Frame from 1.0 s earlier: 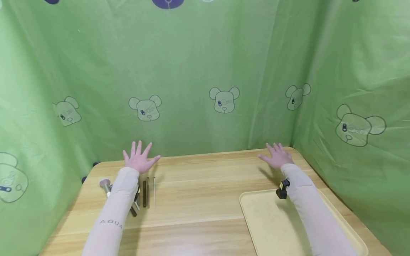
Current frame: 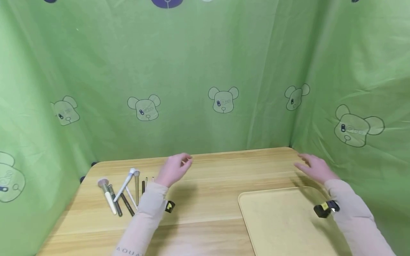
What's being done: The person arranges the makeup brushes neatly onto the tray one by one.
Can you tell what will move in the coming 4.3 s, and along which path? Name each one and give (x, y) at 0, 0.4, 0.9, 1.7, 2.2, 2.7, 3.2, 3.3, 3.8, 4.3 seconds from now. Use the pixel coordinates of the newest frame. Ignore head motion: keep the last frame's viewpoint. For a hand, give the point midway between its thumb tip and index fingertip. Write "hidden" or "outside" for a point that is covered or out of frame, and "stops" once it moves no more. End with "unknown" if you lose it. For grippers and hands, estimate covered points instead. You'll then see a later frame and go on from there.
yellow plastic tray: (297, 224) (297, 224) (297, 224) (291, 220) (277, 214) (257, 207) (239, 201) (235, 199) (224, 196) (218, 194)
left hand: (203, 159) (226, 177) (248, 204) (247, 217) (235, 210) (219, 202) (204, 195) (201, 194) (192, 192) (189, 190)
right hand: (305, 158) (330, 178) (340, 201) (342, 211) (328, 207) (308, 202) (287, 195) (284, 195) (271, 190) (265, 188)

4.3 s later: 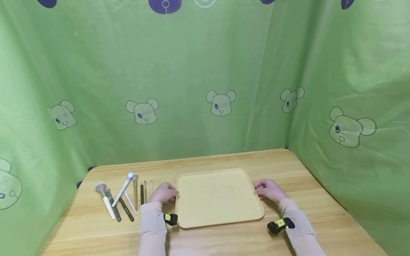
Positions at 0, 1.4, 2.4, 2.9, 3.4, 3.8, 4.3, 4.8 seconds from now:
thin white makeup brush: (152, 189) (152, 189) (155, 194) (156, 194) (156, 193) (157, 191) (161, 189) (169, 188)
left hand: (187, 192) (162, 188) (162, 191) (162, 190) (163, 191) (165, 190) (170, 188) (177, 184)

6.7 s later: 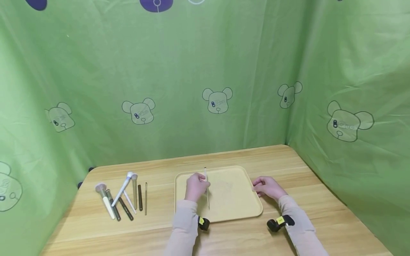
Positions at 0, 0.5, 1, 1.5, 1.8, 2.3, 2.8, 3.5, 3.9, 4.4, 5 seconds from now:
thin white makeup brush: (207, 188) (218, 190) (230, 192) (239, 190) (243, 190) (247, 189) stops
left hand: (217, 180) (227, 183) (239, 186) (247, 184) (251, 184) (255, 183) stops

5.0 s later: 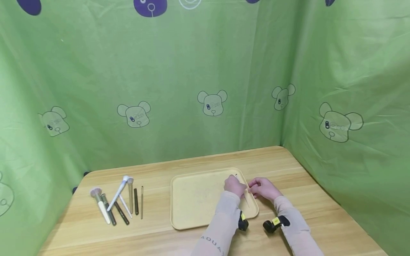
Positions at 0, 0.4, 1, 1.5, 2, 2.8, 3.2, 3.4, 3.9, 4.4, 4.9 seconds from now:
left hand: (251, 185) (251, 185) (246, 181) (231, 177) (220, 176) (193, 178) (175, 178) (166, 180) (155, 188) (151, 195) (151, 195)

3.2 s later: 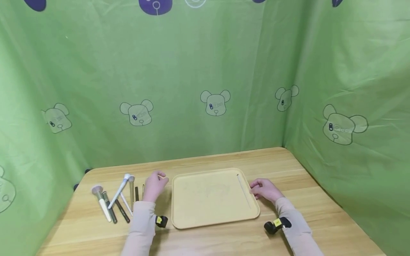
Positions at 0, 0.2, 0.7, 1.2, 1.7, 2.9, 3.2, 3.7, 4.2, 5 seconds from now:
thin gold makeup brush: (143, 188) (143, 188) (143, 188) (143, 188) (143, 197) (147, 193) (148, 191) (152, 185) (165, 182) (190, 178)
slim black makeup brush: (136, 195) (136, 195) (136, 195) (136, 195) hidden hidden hidden hidden hidden (160, 190)
left hand: (177, 177) (168, 179) (156, 187) (152, 194) (152, 194) (156, 193) (158, 190) (163, 184) (176, 179) (201, 175)

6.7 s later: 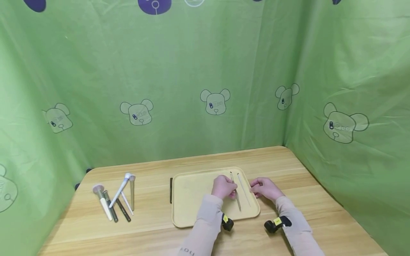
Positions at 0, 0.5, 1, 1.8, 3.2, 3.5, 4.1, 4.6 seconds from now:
left hand: (245, 186) (246, 188) (246, 187) (247, 187) (246, 186) (243, 184) (229, 181) (210, 178)

